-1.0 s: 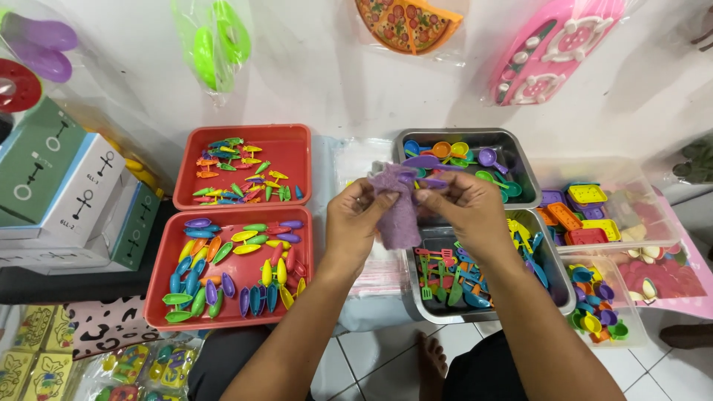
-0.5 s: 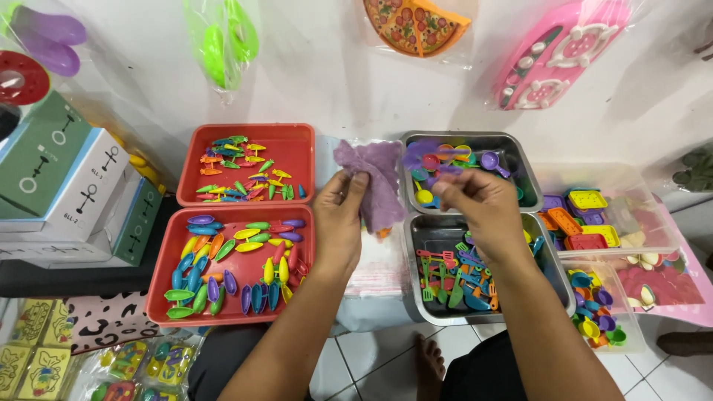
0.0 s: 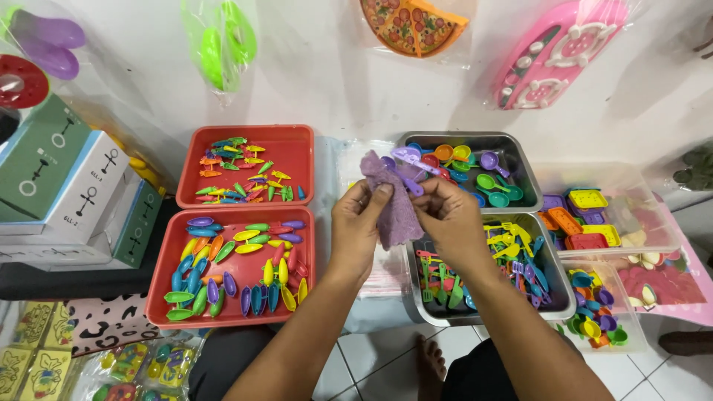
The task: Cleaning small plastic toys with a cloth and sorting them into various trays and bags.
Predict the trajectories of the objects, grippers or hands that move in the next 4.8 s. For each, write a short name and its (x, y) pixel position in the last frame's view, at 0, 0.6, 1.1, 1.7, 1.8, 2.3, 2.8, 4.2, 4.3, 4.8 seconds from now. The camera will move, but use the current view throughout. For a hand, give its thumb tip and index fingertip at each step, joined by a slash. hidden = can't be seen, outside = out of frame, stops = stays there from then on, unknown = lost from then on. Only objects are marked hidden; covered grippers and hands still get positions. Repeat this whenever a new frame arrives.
purple cloth: (393, 204) (403, 207) (400, 225) (395, 210) (400, 212) (410, 218) (405, 213) (360, 191) (380, 192) (400, 201)
purple toy utensil set: (412, 168) (419, 168) (432, 214) (452, 177) (446, 178) (434, 208) (432, 191) (368, 238) stops
left hand: (390, 185)/(392, 184) (401, 191)/(403, 194) (403, 216)/(405, 213) (377, 193)/(391, 195) (384, 192)/(398, 193) (412, 201)/(399, 219) (411, 199)/(407, 193) (343, 168)/(356, 179) (365, 178)/(376, 196) (394, 207)/(389, 190)
right hand: (403, 209)/(409, 197) (408, 201)/(430, 192) (428, 199)/(429, 171) (473, 165)/(476, 158) (468, 165)/(472, 160) (423, 190)/(433, 180) (440, 190)/(452, 177) (397, 196)/(403, 170) (390, 213)/(395, 170) (405, 210)/(410, 204)

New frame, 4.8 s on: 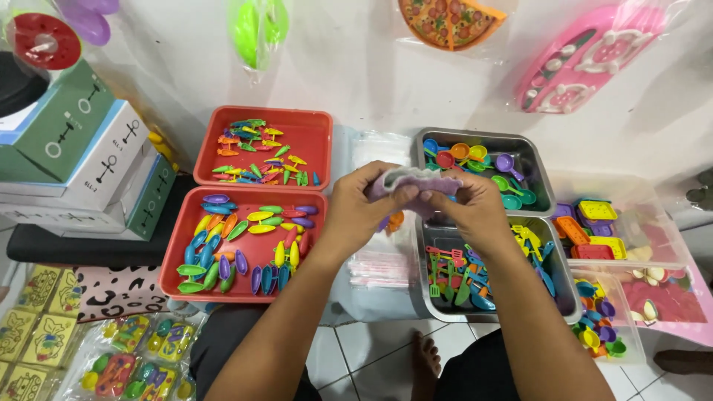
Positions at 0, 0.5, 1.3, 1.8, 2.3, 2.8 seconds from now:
purple cloth: (419, 189) (416, 210) (471, 208) (469, 215) (465, 217) (439, 188)
left hand: (413, 195)/(409, 178) (409, 190)/(413, 183) (280, 170)/(288, 159) (265, 177)/(266, 170) (283, 177)/(271, 171) (353, 168)/(355, 151)
right hand: (423, 200)/(427, 193) (431, 199)/(436, 190) (492, 201)/(493, 191) (489, 204)/(490, 197) (481, 208)/(480, 196) (462, 178)/(458, 170)

